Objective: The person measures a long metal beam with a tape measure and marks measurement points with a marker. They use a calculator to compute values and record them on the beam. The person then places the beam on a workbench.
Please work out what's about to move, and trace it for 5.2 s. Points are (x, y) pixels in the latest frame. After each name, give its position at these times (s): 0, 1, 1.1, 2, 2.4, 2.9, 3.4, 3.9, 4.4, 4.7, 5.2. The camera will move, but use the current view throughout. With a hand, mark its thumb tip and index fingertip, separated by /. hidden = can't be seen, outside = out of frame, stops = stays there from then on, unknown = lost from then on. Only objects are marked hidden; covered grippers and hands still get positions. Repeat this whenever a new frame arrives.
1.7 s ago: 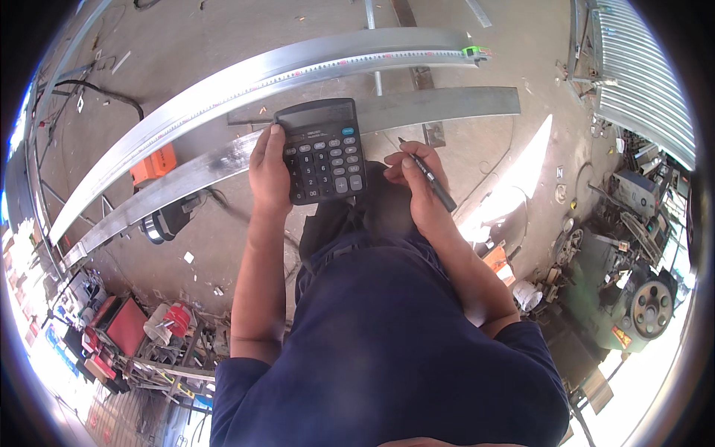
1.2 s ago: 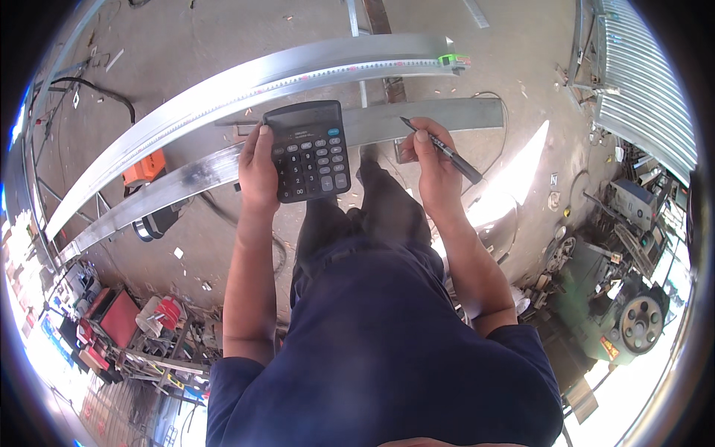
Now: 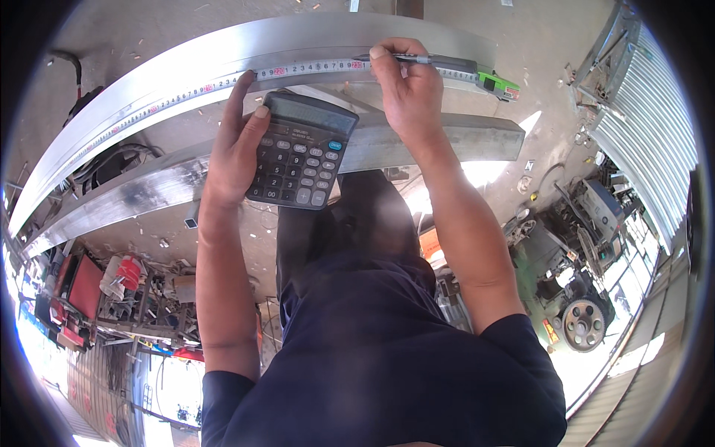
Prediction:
black desk calculator: (298, 150) (300, 149) (300, 149) (300, 148) (300, 149) (301, 149) (299, 146) (314, 154) (328, 157) (335, 153) (348, 134)
black marker pen: (418, 60) (416, 57) (416, 57) (416, 57) (416, 56) (416, 57) (445, 58) (404, 185) (408, 191) (436, 179) (451, 169)
left hand: (263, 109)/(257, 78) (263, 107)/(252, 76) (263, 107)/(252, 76) (263, 107)/(252, 76) (263, 105)/(254, 76) (263, 105)/(252, 76) (258, 103)/(251, 73) (261, 119)/(268, 95) (279, 125)/(284, 101) (287, 120)/(292, 95) (310, 96)/(304, 71)
right hand: (374, 50)/(376, 54) (373, 48)/(380, 55) (373, 49)/(380, 55) (373, 49)/(380, 56) (373, 49)/(380, 56) (374, 49)/(379, 55) (410, 40)/(400, 43) (367, 188)/(377, 156) (373, 197)/(384, 165) (405, 172)/(412, 146) (431, 156)/(430, 137)

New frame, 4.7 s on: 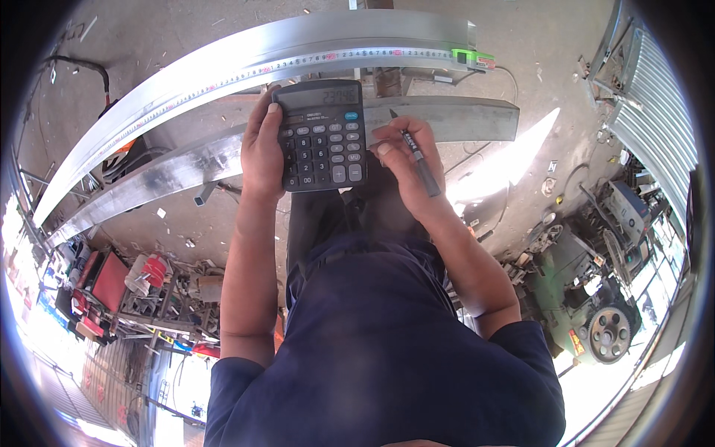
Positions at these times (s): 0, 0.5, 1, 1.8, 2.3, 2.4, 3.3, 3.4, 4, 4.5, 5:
black desk calculator: (321, 135) (333, 119) (333, 118) (333, 118) (334, 116) (334, 117) (334, 116) (334, 117) (335, 116) hidden hidden
black marker pen: (416, 153) (433, 144) (433, 145) (445, 55) (434, 41) stops
left hand: (274, 107)/(282, 88) (293, 86)/(292, 68) stops
right hand: (384, 148)/(390, 124) (410, 132)/(411, 115) (410, 134)/(411, 116) (414, 44)/(409, 46) (396, 33)/(400, 38) (397, 33)/(401, 39) (402, 33)/(405, 40) stops

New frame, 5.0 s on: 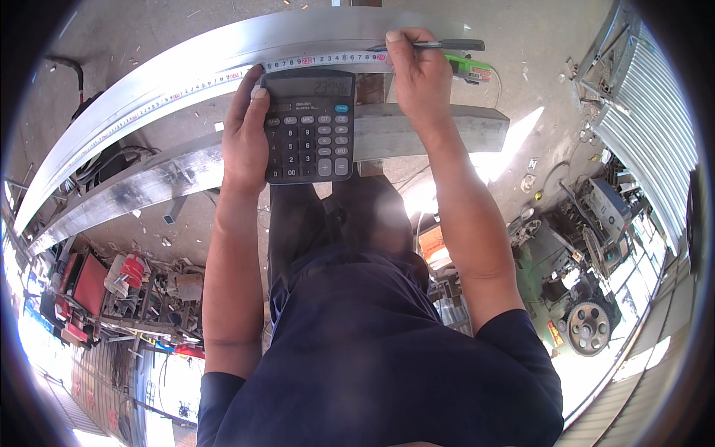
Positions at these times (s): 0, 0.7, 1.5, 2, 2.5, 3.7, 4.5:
black marker pen: (427, 45) (425, 45) (420, 45) (419, 45) (419, 45) (420, 45) (450, 115)
right hand: (390, 35)/(391, 43) (385, 35)/(389, 43) (380, 38)/(386, 45) (379, 38)/(386, 45) (379, 37)/(386, 44) (379, 38)/(387, 45) (416, 90)/(412, 80)

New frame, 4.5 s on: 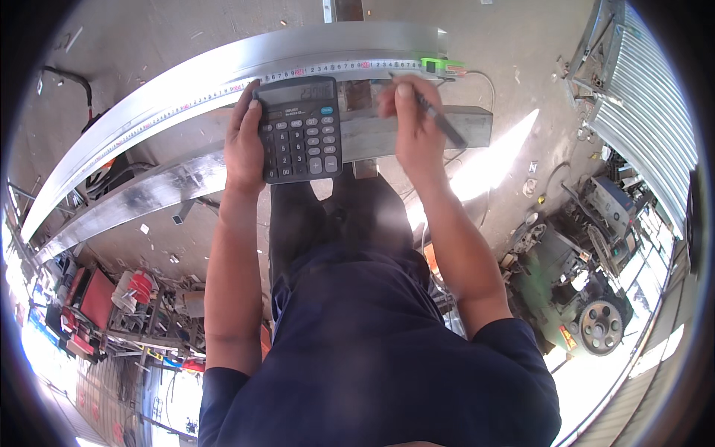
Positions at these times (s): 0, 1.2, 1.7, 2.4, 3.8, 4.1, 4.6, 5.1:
black desk calculator: (299, 130) (307, 215) (316, 188) (349, 141) stops
black marker pen: (428, 110) (420, 245) (464, 212) (461, 95) (444, 50) stops
left hand: (255, 103)/(261, 85) (241, 194)/(270, 169) (260, 161)/(279, 137) (320, 101)/(304, 75) (321, 95)/(308, 76) stops
right hand: (395, 90)/(392, 82) (397, 237)/(402, 210) (451, 195)/(442, 167) (433, 89)/(435, 77) (411, 56)/(414, 52) stops

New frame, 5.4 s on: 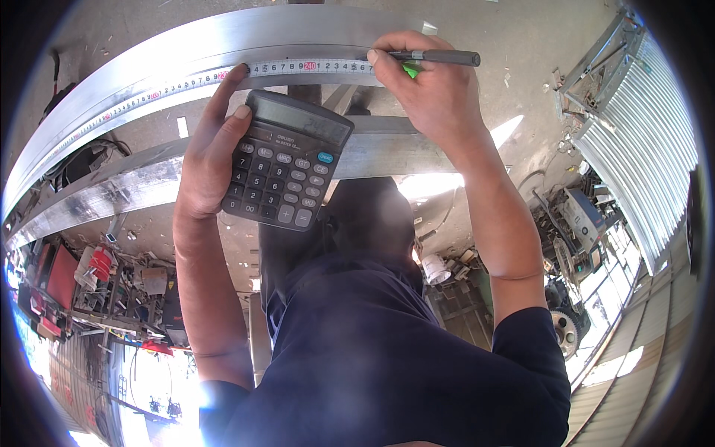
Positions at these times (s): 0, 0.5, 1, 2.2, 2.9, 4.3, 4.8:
black marker pen: (419, 56) (420, 56) (421, 55) (482, 114) (387, 178) (361, 190) (371, 193)
right hand: (377, 59)/(380, 54) (377, 58)/(382, 54) (376, 58)/(381, 54) (453, 87)/(461, 69) (338, 189)/(374, 141) (313, 209)/(345, 161) (320, 210)/(356, 160)

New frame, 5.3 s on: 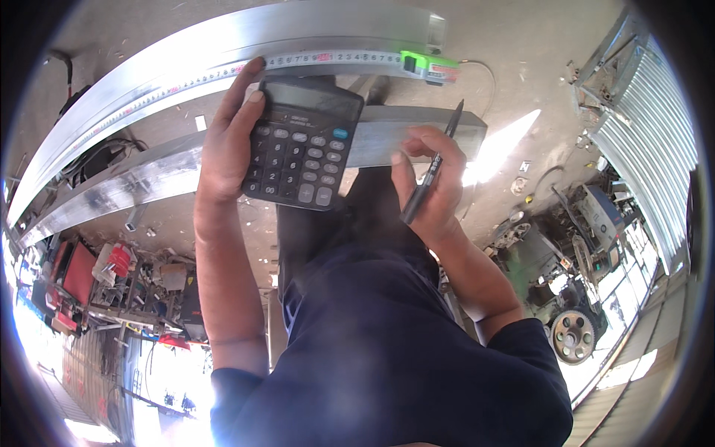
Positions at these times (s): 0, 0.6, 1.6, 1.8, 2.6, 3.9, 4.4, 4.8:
black desk calculator: (299, 143) (302, 142) (302, 141) (301, 141) (299, 138) (299, 136) (276, 173) (286, 183)
black marker pen: (435, 164) (490, 114) (424, 74) (419, 81) (452, 85) (453, 86) (449, 141) (426, 183)
green tape measure: (429, 68) (429, 68) (419, 65) (413, 65) (442, 68) (442, 70) (437, 125) (415, 185)
left hand: (255, 93)/(257, 64) (253, 94)/(259, 66) (252, 93)/(259, 66) (250, 90)/(258, 65) (248, 87)/(261, 65) (249, 85)/(260, 64) (217, 139)/(242, 126) (225, 152)/(267, 135)
right hand: (399, 158)/(423, 134) (434, 103)/(488, 76) (402, 66)/(415, 46) (399, 67)/(410, 52) (430, 69)/(444, 57) (433, 70)/(446, 58) (423, 124)/(439, 114) (408, 177)/(419, 166)

